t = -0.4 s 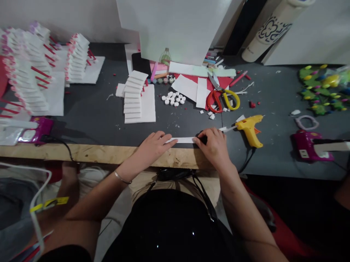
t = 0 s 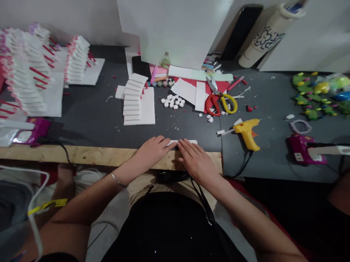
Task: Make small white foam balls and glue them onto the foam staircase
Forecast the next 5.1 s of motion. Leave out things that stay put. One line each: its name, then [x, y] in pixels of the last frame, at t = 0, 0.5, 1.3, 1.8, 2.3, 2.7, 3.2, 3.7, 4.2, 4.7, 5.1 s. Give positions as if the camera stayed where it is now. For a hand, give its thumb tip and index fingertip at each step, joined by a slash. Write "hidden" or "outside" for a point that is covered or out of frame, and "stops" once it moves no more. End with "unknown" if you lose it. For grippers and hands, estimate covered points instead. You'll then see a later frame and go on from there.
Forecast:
left hand: [165, 149]/[175, 145] [144, 149]/[153, 144] [171, 146]/[170, 146] [165, 144]/[164, 145] [163, 143]/[158, 146] [163, 142]/[162, 143] [164, 145]/[176, 146] [163, 145]/[174, 146] [159, 144]/[157, 146] [160, 144]/[160, 144] [171, 146]/[170, 146]
right hand: [180, 159]/[174, 146] [192, 159]/[187, 145] [187, 148]/[188, 145] [192, 143]/[191, 144] [194, 142]/[194, 145] [194, 142]/[196, 144] [196, 142]/[196, 143] [190, 156]/[179, 147] [190, 158]/[180, 147] [189, 156]/[181, 146] [184, 150]/[181, 147]

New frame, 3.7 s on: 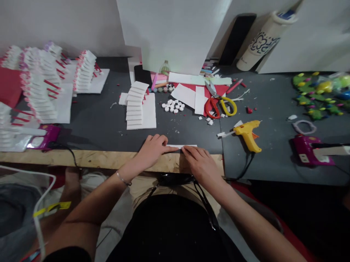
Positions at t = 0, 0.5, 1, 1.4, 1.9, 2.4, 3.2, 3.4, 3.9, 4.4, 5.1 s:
white foam strip: [178, 146] [176, 147] [177, 147] [178, 146] [177, 146] [176, 145] [176, 145] [177, 145] [180, 145] [187, 128] [187, 130]
left hand: [164, 148]/[174, 149] [160, 148]/[158, 149] [161, 147]/[161, 147] [172, 148]/[170, 149] [169, 147]/[169, 148] [170, 146]/[167, 147] [168, 144]/[165, 144] [169, 144]/[171, 145] [176, 146]/[177, 140] [179, 133]/[178, 135] [177, 133]/[177, 136]
right hand: [190, 159]/[180, 150] [190, 160]/[180, 150] [189, 158]/[181, 149] [185, 153]/[181, 149] [183, 146]/[182, 148] [184, 146]/[185, 147] [183, 143]/[188, 145] [185, 144]/[186, 146] [184, 145]/[184, 147] [194, 128]/[194, 127] [193, 132]/[194, 132]

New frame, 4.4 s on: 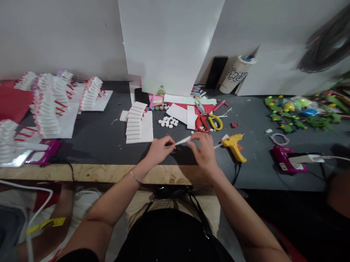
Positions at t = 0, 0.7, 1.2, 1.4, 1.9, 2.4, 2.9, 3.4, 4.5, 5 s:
white foam strip: [183, 141] [182, 143] [183, 144] [182, 144] [189, 143] [191, 142] [192, 139] [193, 137] [197, 135] [200, 135]
left hand: [175, 146]/[174, 148] [174, 146]/[174, 149] [174, 148]/[177, 150] [179, 146]/[182, 142] [184, 145]/[186, 145] [186, 143]/[188, 144] [187, 141]/[187, 143] [178, 143]/[177, 145] [181, 142]/[181, 143] [179, 144]/[179, 143]
right hand: [188, 142]/[188, 141] [187, 145]/[188, 145] [187, 144]/[195, 140] [187, 144]/[197, 140] [190, 146]/[190, 142] [190, 143]/[187, 138] [187, 141]/[187, 137] [193, 136]/[190, 136] [201, 132]/[199, 134] [203, 132]/[201, 134]

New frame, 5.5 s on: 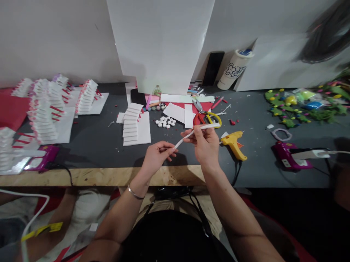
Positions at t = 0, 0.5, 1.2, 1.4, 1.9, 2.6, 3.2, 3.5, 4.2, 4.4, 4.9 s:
white foam strip: [195, 130] [191, 123] [191, 128] [192, 129] [192, 129] [190, 126] [173, 133] [175, 129] [172, 122] stops
left hand: [175, 149]/[174, 148] [170, 149]/[169, 148] [172, 148]/[170, 145] [172, 147]/[172, 148] [174, 148]/[170, 149] [175, 152]/[173, 151] [168, 122]/[164, 125] [170, 117]/[167, 120] [170, 118]/[167, 121] [171, 119]/[169, 121] [173, 120]/[168, 121]
right hand: [196, 127]/[195, 129] [192, 118]/[192, 121] [189, 124]/[190, 125] [190, 125]/[191, 127] [189, 126]/[190, 129] [187, 121]/[188, 123] [169, 133]/[173, 129] [174, 128]/[180, 120] [170, 121]/[171, 124] [172, 122]/[172, 124] [173, 124]/[169, 124]

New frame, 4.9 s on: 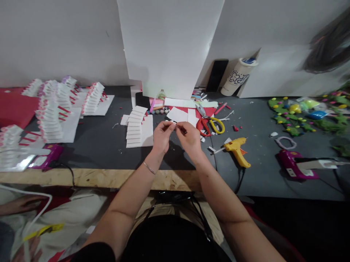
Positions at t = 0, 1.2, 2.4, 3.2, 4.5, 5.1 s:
left hand: [177, 124]/[171, 125] [178, 126]/[175, 126] stops

